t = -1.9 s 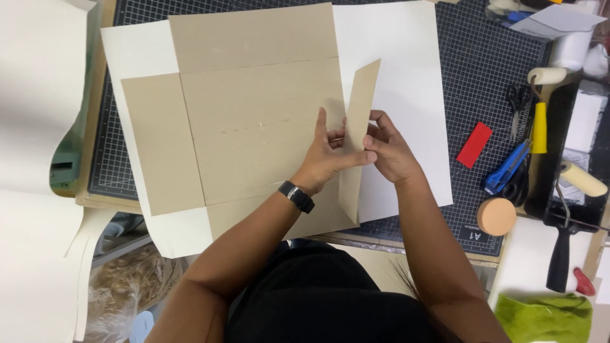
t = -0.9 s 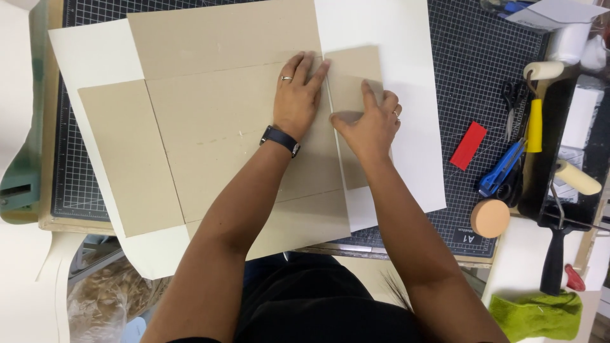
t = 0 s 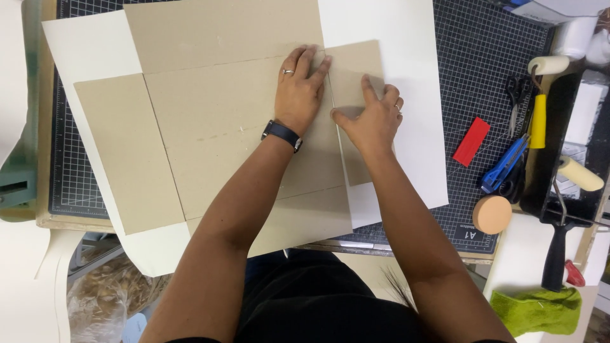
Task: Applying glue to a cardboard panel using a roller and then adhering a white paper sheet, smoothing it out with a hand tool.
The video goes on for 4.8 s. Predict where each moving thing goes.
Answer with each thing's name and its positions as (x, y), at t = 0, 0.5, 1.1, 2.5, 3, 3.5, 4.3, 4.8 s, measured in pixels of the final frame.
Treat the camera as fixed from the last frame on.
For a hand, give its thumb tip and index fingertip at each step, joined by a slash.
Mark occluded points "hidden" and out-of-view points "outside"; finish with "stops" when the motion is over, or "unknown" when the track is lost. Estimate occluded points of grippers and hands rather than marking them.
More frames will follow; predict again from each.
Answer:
left hand: (315, 74)/(329, 58) (333, 89)/(327, 58) (338, 107)/(327, 57) (353, 154)/(338, 104) (351, 152)/(343, 99) (352, 151)/(340, 97) (351, 198)/(367, 179) (381, 198)/(385, 171)
right hand: (332, 114)/(365, 78) (330, 114)/(365, 76) (334, 115)/(364, 79) (357, 119)/(383, 98) (353, 126)/(383, 99) (338, 83)/(327, 49) (359, 70)/(352, 50) (358, 70)/(358, 47)

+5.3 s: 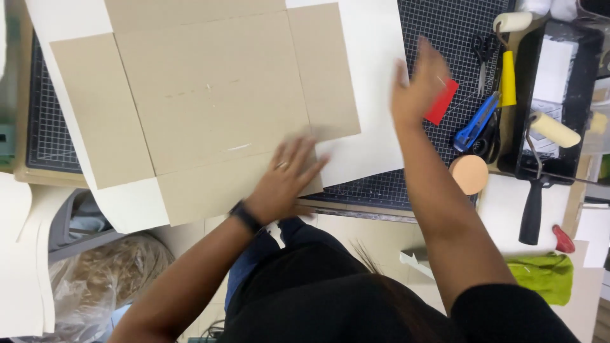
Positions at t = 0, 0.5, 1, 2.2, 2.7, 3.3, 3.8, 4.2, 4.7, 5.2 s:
small rectangular cardboard panel: (324, 72) (324, 72) (308, 84) hidden hidden hidden hidden hidden hidden hidden
white paper sheet with glued cardboard panels: (217, 88) (226, 88) (205, 88) (320, 88) (281, 91) stops
red plastic squeegee: (442, 102) (443, 95) (351, 213) (486, 6) (273, 51) outside (206, 65) (205, 86) (156, 64) (122, 122)
left hand: (312, 212)/(326, 153) (194, 210)/(199, 183) (156, 216)/(136, 194) outside (204, 69)/(197, 37) (185, 174)/(181, 135) (176, 179)/(175, 140) (177, 179)/(175, 140) (150, 175)/(143, 144) (148, 176)/(143, 155)
right hand: (397, 57)/(420, 40) (445, 98)/(456, 88) (357, 191)/(382, 162) outside (271, 61)/(274, 33) (224, 12)/outside (213, 89)/(204, 68) (214, 98)/(205, 77) (174, 81)/(157, 52) (130, 129)/(114, 109)

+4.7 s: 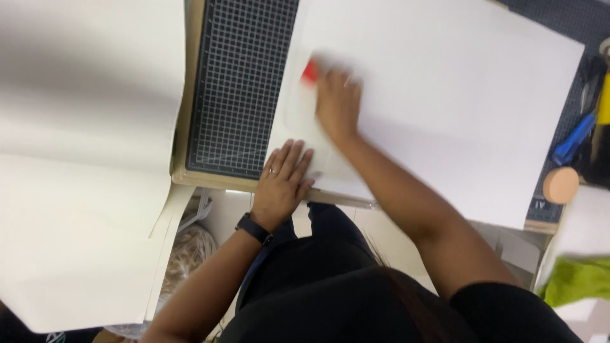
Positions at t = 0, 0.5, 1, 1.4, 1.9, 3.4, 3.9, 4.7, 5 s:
red plastic squeegee: (311, 71) (284, 127) (289, 127) outside (324, 28) (343, 6) outside (287, 87) (273, 125)
left hand: (312, 179)/(311, 151) (305, 179)/(304, 160) (304, 177)/(304, 155) (303, 179)/(302, 156) (305, 180)/(304, 157) (360, 90)/(351, 54) (373, 99)/(364, 66) (373, 104)/(364, 71) (371, 108)/(359, 93)
right hand: (325, 88)/(318, 61) (294, 135)/(284, 116) (300, 131)/(288, 116) outside (347, 42)/(330, 17) (357, 10)/outside outside (306, 60)/(287, 83) (276, 109)/(257, 123)

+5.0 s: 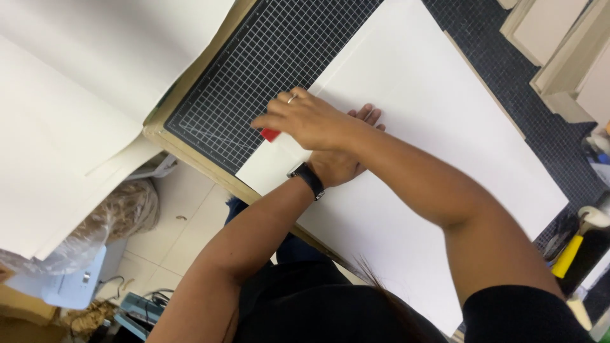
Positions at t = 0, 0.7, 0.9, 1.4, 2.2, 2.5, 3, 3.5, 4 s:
red plastic squeegee: (271, 133) (324, 76) (292, 117) (272, 148) (387, 84) (371, 117) (384, 106) (355, 132) (382, 56)
left hand: (371, 163)/(367, 144) (296, 209)/(302, 174) (292, 210)/(299, 176) (277, 212)/(282, 186) (276, 211)/(285, 184) stops
right hand: (282, 120)/(257, 123) (332, 100)/(336, 69) (301, 134)/(296, 109) (277, 161)/(275, 135) (392, 102)/(403, 76) (381, 140)/(383, 112) (386, 124)/(394, 100) (358, 148)/(367, 123) (386, 87)/(399, 49)

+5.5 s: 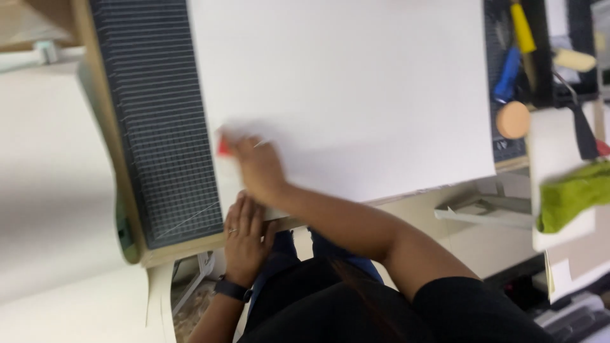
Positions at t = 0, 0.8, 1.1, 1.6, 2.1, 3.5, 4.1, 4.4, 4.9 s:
red plastic squeegee: (224, 146) (390, 42) (391, 32) (400, 50) (384, 89) (410, 120) (431, 118) (448, 13) (423, 87)
left hand: (276, 222)/(262, 202) (337, 136)/(319, 108) (351, 121)/(338, 93) (375, 106)/(358, 81) (370, 108)/(359, 83) (382, 104)/(381, 77) (412, 75)/(402, 49) (419, 72)/(414, 44) (414, 74)/(404, 50)
right hand: (236, 159)/(225, 143) (399, 61)/(403, 33) (396, 56)/(406, 38) (406, 74)/(412, 56) (392, 111)/(393, 95) (416, 139)/(416, 128) (442, 126)/(431, 112) (464, 28)/outside (435, 96)/(428, 89)

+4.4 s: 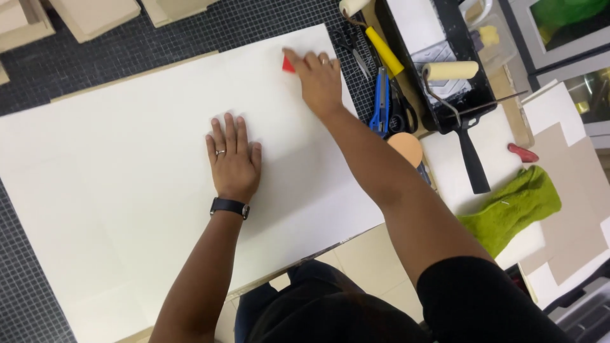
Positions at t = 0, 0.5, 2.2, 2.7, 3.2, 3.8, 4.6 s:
red plastic squeegee: (289, 64) (292, 142) outside outside outside (499, 90) (354, 141)
white rectangular plastic lid: hidden hidden hidden hidden hidden (516, 39) (503, 44)
left hand: (257, 143)/(239, 118) (257, 143)/(243, 119) (268, 147)/(251, 115) (268, 148)/(252, 119) (273, 141)/(254, 112) (274, 143)/(257, 113) (269, 147)/(258, 119)
right hand: (314, 73)/(287, 48) (307, 148)/(299, 142) outside unknown

